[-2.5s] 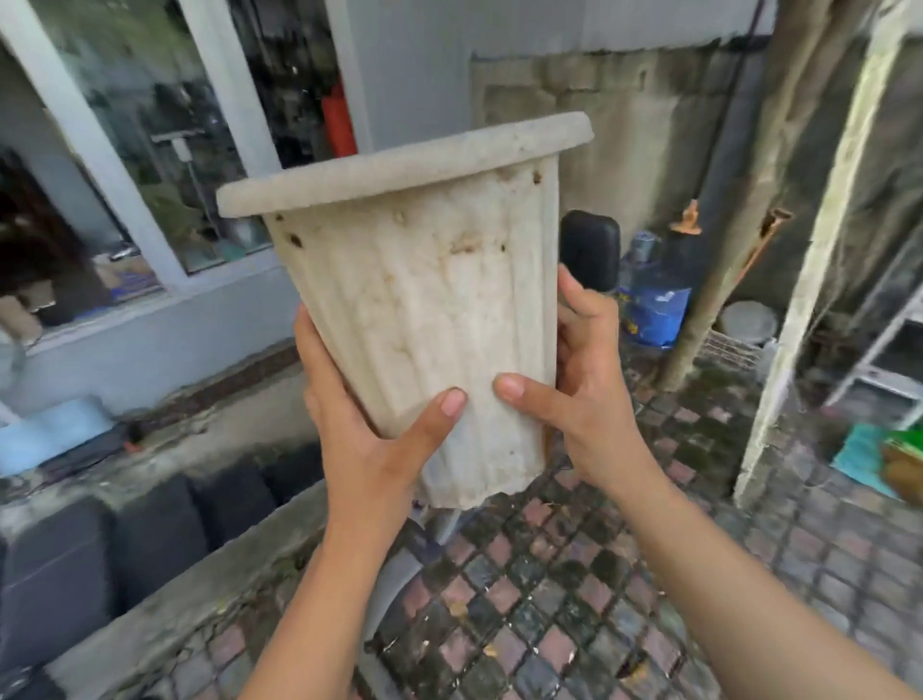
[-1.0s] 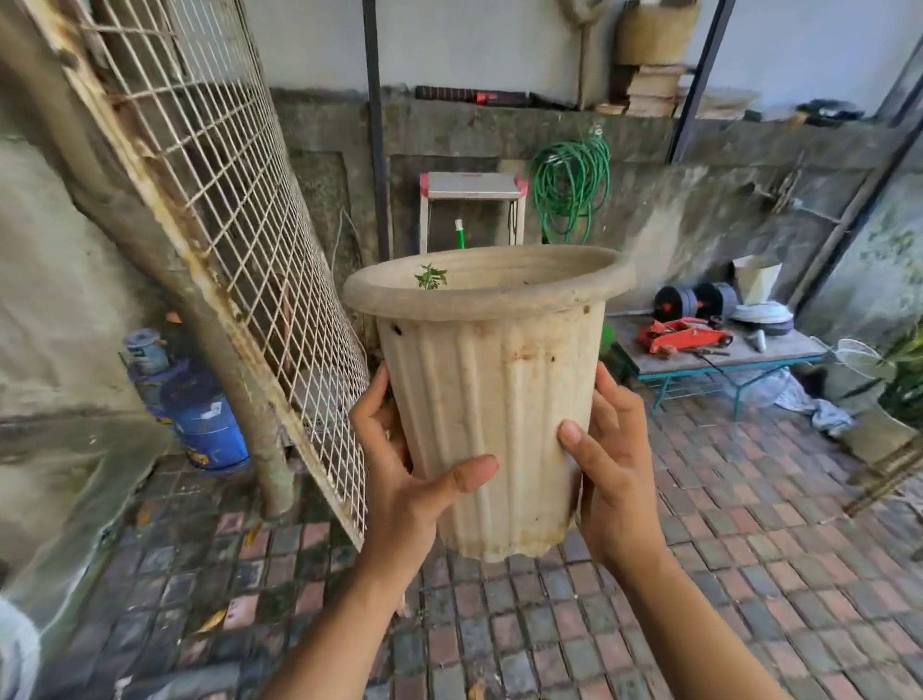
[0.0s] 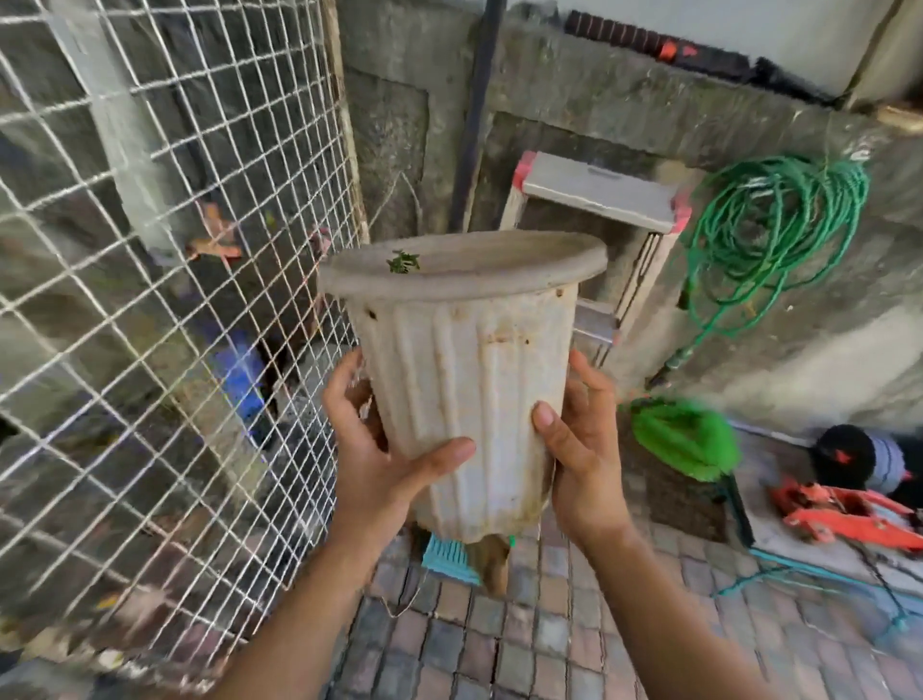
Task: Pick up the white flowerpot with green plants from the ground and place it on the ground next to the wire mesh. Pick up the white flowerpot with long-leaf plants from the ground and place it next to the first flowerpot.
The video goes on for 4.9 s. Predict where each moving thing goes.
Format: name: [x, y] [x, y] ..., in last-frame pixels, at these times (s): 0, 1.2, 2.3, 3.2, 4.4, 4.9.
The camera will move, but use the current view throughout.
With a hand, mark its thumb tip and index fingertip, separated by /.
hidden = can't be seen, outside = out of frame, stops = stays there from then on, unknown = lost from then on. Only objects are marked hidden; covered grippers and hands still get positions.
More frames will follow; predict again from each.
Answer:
white ribbed flowerpot with small green plants: [466, 378] [396, 505] [387, 489] [401, 479] stops
left hand: [476, 441]/[375, 345] [415, 533]/[364, 524] [415, 528]/[383, 516] [397, 528]/[380, 522] [414, 521]/[392, 512] [407, 626]/[351, 625]
right hand: [537, 404]/[560, 348] [425, 513]/[427, 479] [423, 513]/[415, 482] [440, 496]/[440, 473] [441, 493]/[439, 479] [431, 552]/[406, 540]

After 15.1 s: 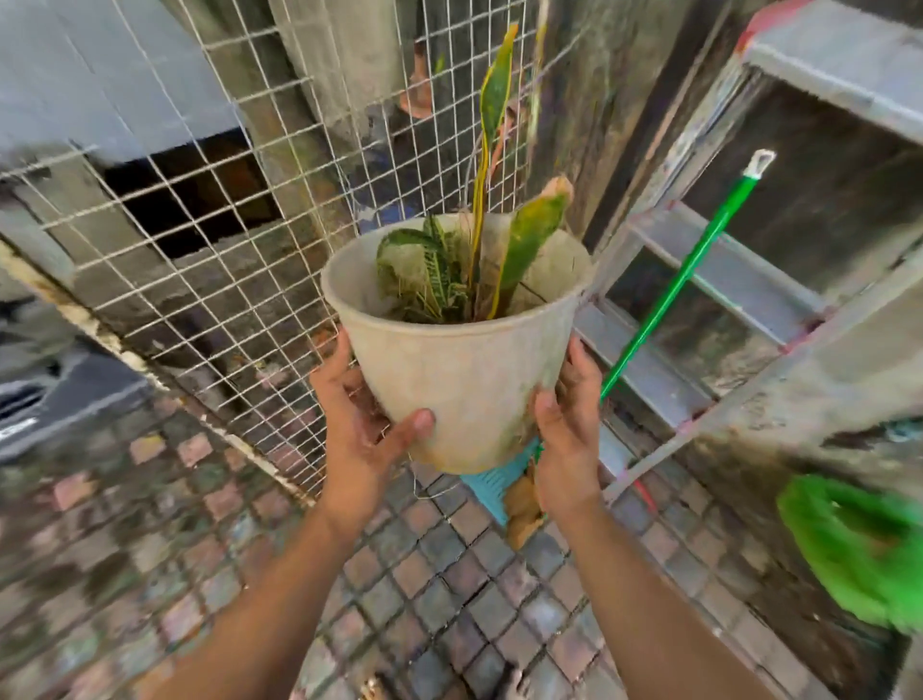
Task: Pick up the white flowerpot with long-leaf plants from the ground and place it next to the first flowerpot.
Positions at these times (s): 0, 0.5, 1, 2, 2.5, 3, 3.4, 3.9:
white flowerpot with long-leaf snake plant: [459, 341] [445, 420] [437, 448] [423, 457] [419, 450] stops
left hand: [432, 418]/[355, 335] [453, 465]/[395, 420] [441, 486]/[401, 454] unknown
right hand: [522, 379]/[560, 333] [470, 450]/[492, 411] [459, 475]/[471, 450] [435, 492]/[456, 463] [440, 493]/[457, 462] [436, 480]/[451, 456] [440, 477]/[452, 453] [462, 474]/[466, 447]

